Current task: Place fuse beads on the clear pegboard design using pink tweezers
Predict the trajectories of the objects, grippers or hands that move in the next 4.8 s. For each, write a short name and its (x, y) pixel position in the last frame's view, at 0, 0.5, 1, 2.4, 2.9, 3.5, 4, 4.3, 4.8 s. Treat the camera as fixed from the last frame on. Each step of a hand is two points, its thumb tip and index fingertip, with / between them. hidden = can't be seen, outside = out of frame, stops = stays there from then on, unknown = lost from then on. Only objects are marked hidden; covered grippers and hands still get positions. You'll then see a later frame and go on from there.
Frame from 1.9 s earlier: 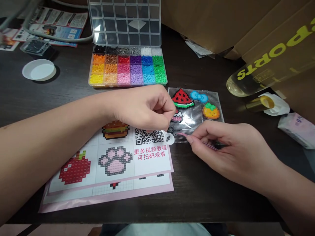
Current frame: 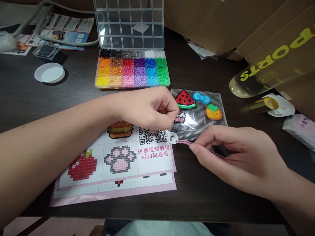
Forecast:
pink tweezers: (201, 148) (201, 144) (199, 145) (203, 140) (200, 143) (203, 139) (205, 140) (201, 144) (199, 148)
small white plastic spoon: (170, 135) (173, 126) (173, 129) (173, 131) (170, 134) (170, 135) stops
left hand: (162, 128)/(161, 130) (165, 120)/(164, 122) (164, 122)/(168, 127) (163, 122)/(162, 128) (163, 124)/(161, 129) (163, 125)/(159, 130) (164, 128)/(162, 134) stops
right hand: (193, 147)/(199, 158) (193, 142)/(200, 154) (191, 142)/(195, 152) (195, 138)/(202, 150) (192, 140)/(198, 152) (195, 137)/(203, 149) (194, 139)/(202, 148) (193, 144)/(199, 154) (190, 147)/(194, 155)

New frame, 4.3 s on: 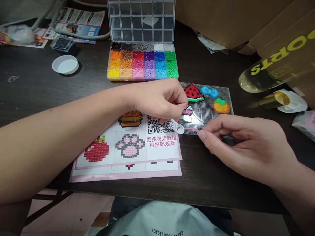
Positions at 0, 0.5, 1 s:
pink tweezers: (207, 134) (206, 138) (203, 139)
right hand: (200, 134)/(205, 143) (197, 137)/(201, 144) (193, 137)/(197, 146)

